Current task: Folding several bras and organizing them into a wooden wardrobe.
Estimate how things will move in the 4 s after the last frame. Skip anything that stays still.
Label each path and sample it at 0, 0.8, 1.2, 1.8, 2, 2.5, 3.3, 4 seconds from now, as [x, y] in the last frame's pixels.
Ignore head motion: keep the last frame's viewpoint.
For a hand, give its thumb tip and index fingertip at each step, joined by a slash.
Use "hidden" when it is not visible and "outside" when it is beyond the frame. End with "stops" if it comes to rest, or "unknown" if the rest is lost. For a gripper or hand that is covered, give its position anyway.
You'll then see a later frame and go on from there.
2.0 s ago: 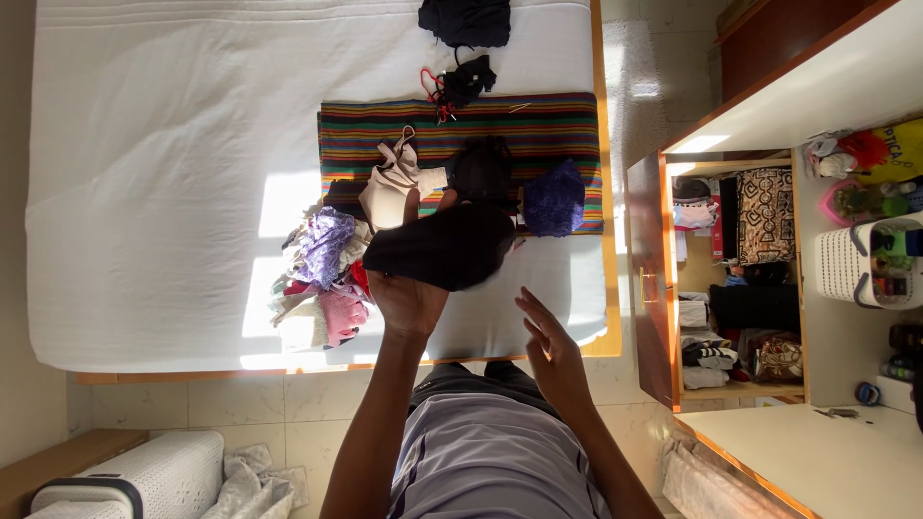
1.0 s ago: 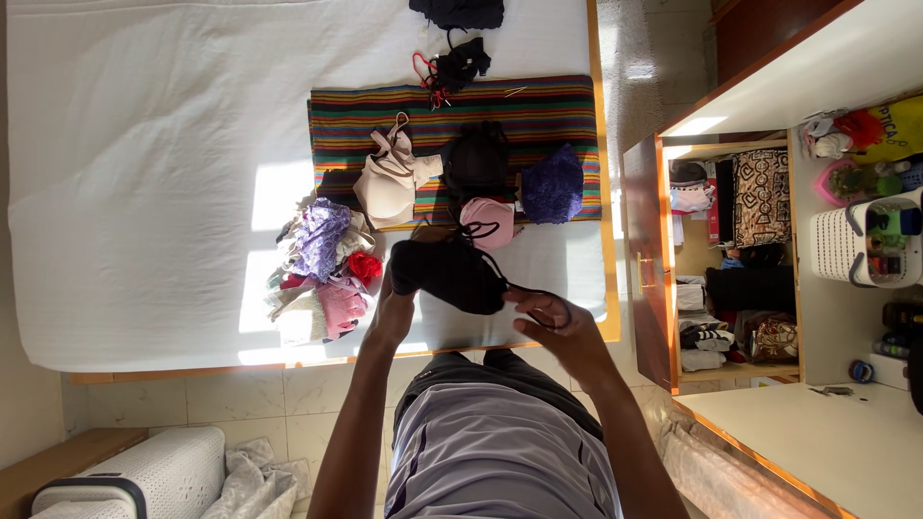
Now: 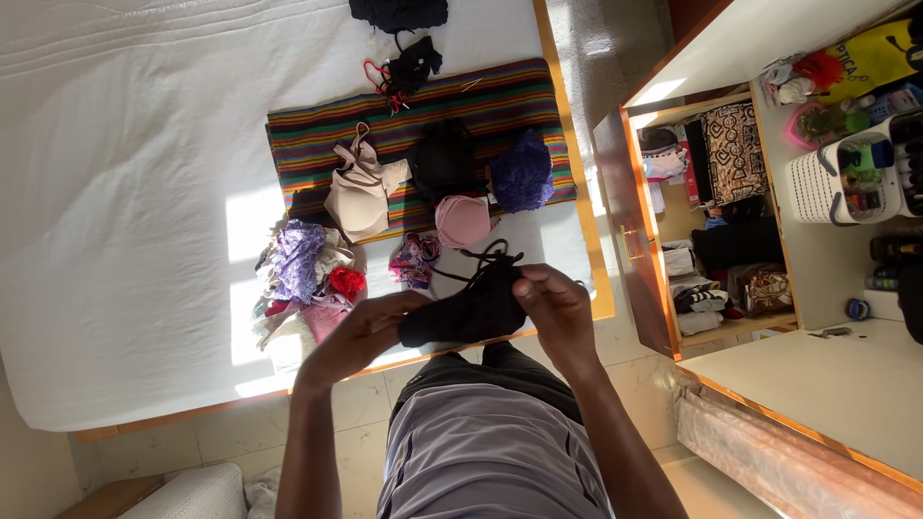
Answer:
black string bra top: [469, 310] [426, 272] [489, 288] [474, 269] [467, 279] [464, 243] [453, 207] [444, 179]
left hand: [409, 320]/[432, 300] [447, 275]/[440, 257] [505, 255]/[505, 242] [456, 254]/[434, 234] [458, 259]/[458, 254] [449, 226]/[451, 234] [430, 146]/[421, 129] [391, 203]/[379, 194]
right hand: [528, 283]/[521, 274] [508, 249]/[492, 250] [522, 233]/[465, 250] [483, 237]/[463, 223] [474, 243]/[457, 235] [469, 191]/[467, 200] [430, 155]/[425, 134] [434, 164]/[430, 139]

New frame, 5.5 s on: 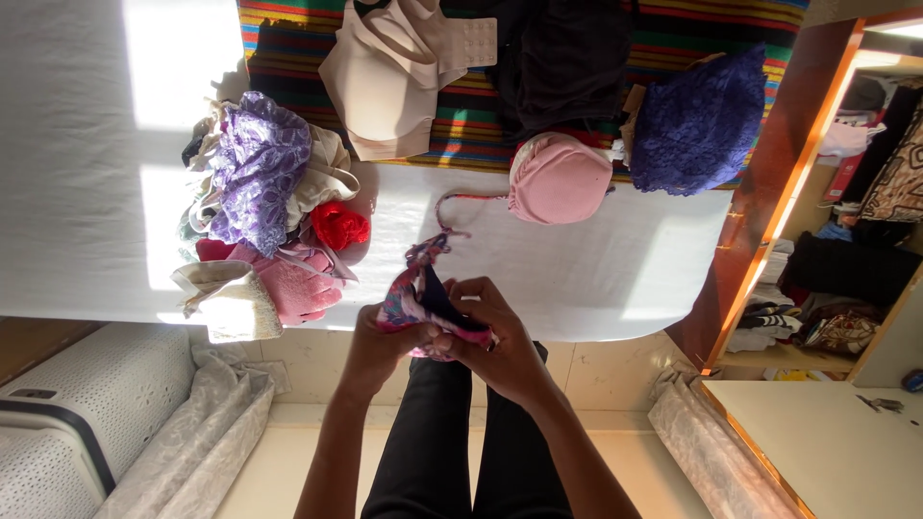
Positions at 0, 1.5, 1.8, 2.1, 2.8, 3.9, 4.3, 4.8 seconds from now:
black string bra top: [555, 84] [689, 280] [731, 340] [717, 341] [462, 290] [455, 223] [442, 258] [377, 308]
floral string bra top: [425, 303] [462, 331] [458, 311] [465, 229] [464, 219] hidden hidden hidden
left hand: [432, 332]/[436, 323] [466, 348]/[471, 332] [454, 322]/[462, 306] [470, 247]/[465, 237] [414, 205]/[416, 207] [456, 233]/[450, 207] [445, 274]/[441, 244] [383, 317]/[368, 297]
right hand: [443, 345]/[448, 313] [685, 299]/[721, 276] [728, 351]/[783, 302] [714, 349]/[756, 318] [478, 278]/[475, 262] [451, 244]/[474, 226] [441, 280]/[456, 247] [432, 282]/[432, 274]

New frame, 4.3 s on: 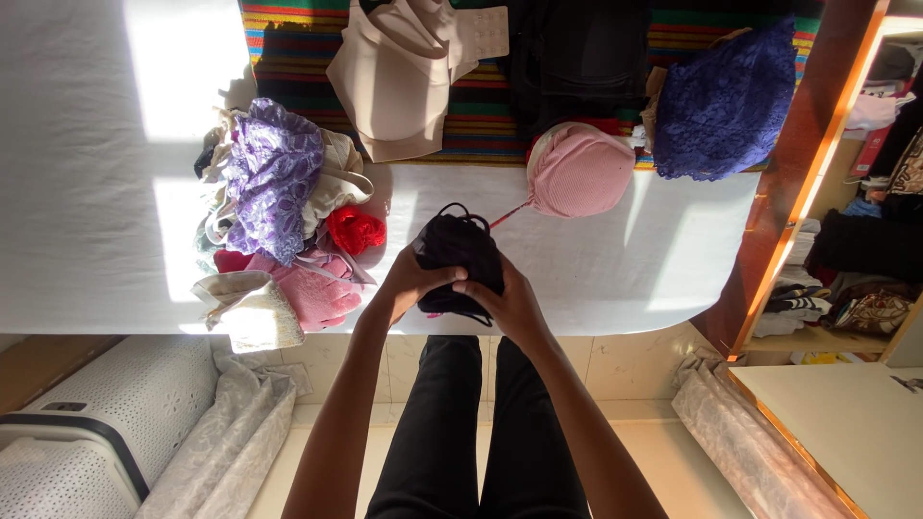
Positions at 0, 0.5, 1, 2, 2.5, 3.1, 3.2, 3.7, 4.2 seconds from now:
black string bra top: [459, 259] [397, 313] [406, 339] [475, 233] [481, 231] [486, 226] stops
left hand: [464, 277]/[458, 245] [403, 323]/[387, 303] [409, 352]/[387, 312] [473, 250]/[447, 207] [475, 263]/[469, 230] [479, 257]/[463, 224] [480, 257]/[461, 226] [488, 255]/[456, 225] [459, 241]/[443, 230]
right hand: [461, 283]/[474, 248] [451, 285]/[451, 278] [439, 261]/[433, 265] [484, 241]/[485, 223] [491, 239]/[495, 217] [512, 226]/[527, 217] [514, 226]/[525, 222] [525, 224]/[520, 224] [548, 230]/[543, 224]

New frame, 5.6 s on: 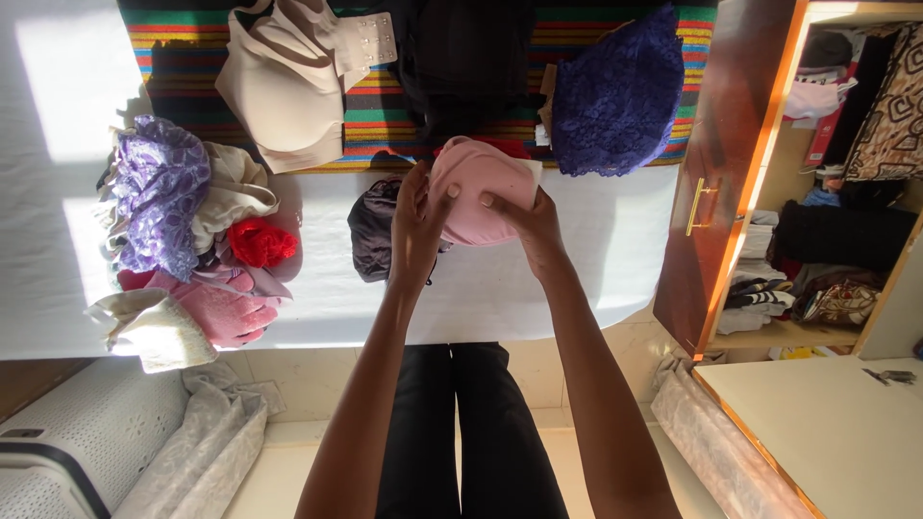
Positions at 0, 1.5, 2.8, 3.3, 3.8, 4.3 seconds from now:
pink and red nested bras: [483, 190] [767, 326] [771, 149] [758, 150] stops
left hand: [451, 190]/[424, 161] [770, 300]/[751, 288] [731, 223]/[751, 194] [742, 221]/[754, 196] stops
right hand: [483, 203]/[496, 181] [794, 335]/[765, 317] [791, 154]/[783, 144] [771, 152]/[763, 145] [761, 152]/[753, 148] [764, 157]/[746, 160]

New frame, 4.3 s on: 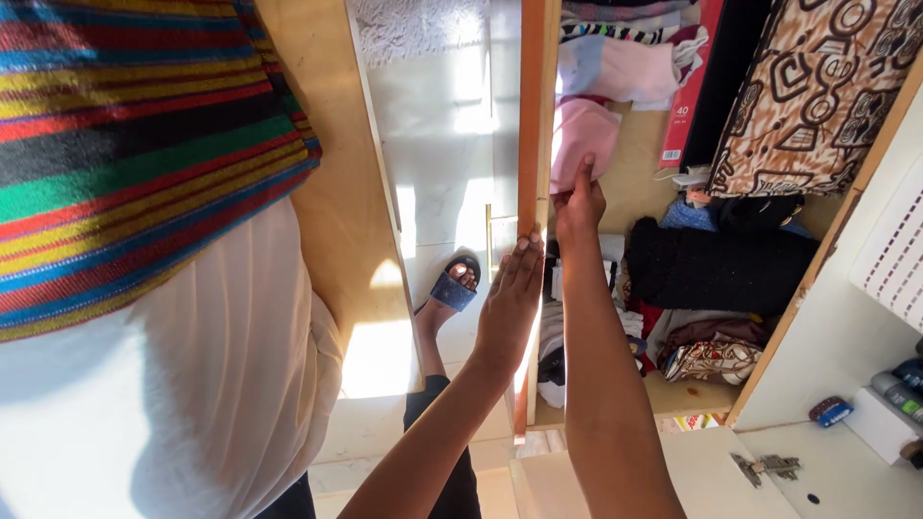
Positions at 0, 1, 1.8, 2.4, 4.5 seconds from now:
floral string bra top: hidden hidden outside outside [656, 137]
left hand: [529, 280]/[538, 247] outside/[185, 508] outside outside [231, 472]/[107, 484]
right hand: [593, 157]/[581, 155] [435, 404]/[425, 386] outside outside [670, 137]/[680, 122]

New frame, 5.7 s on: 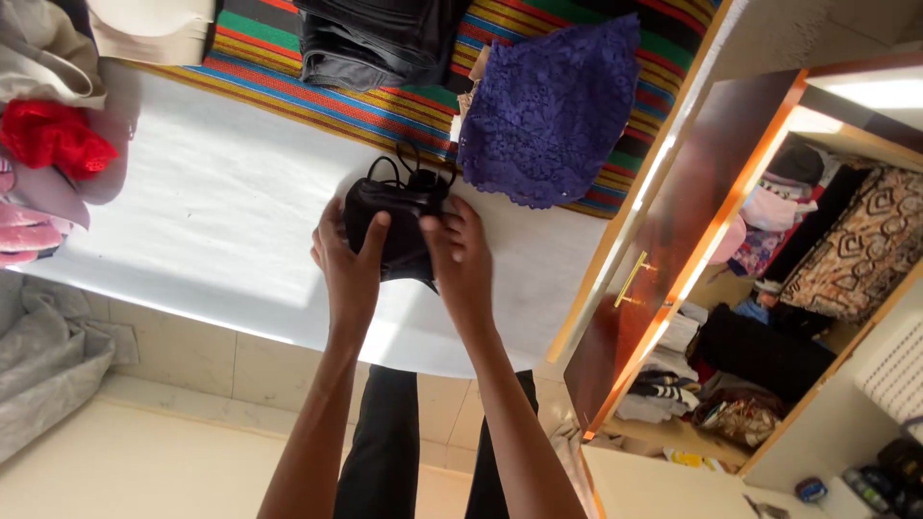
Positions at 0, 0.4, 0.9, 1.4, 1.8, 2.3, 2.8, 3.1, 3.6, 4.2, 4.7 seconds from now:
black string bra top: [397, 226] [482, 242] [560, 112] [547, 111] [472, 205] [359, 251] [352, 256] [351, 256] [357, 253] [526, 420] [759, 390]
blue lace bra: [548, 115] [548, 115] [548, 115] [539, 152] [489, 142] [360, 194] [351, 200] [350, 198] [356, 194] [530, 358] [760, 350]
black padded bra: [378, 37] [378, 37] [378, 37] [378, 37] [378, 37] [378, 37] [367, 18] [363, 22] [394, 46] [706, 370] [828, 416]
left hand: [375, 213]/[333, 200] [461, 190]/[471, 205] [551, 62]/[527, 53] [527, 97]/[487, 79] [457, 202]/[457, 159] [345, 261]/[342, 211] [332, 264]/[324, 199] [332, 263]/[324, 197] [338, 263]/[329, 202] [525, 416]/[519, 329] [759, 392]/[749, 337]
right hand: [429, 222]/[444, 200] [542, 213]/[514, 233] [623, 70]/[620, 127] [582, 103]/[600, 86] [505, 201]/[540, 142] [405, 200]/[426, 164] outside/[480, 8] outside [476, 34]/[476, 9] [736, 425]/[739, 374] [854, 463]/[858, 454]

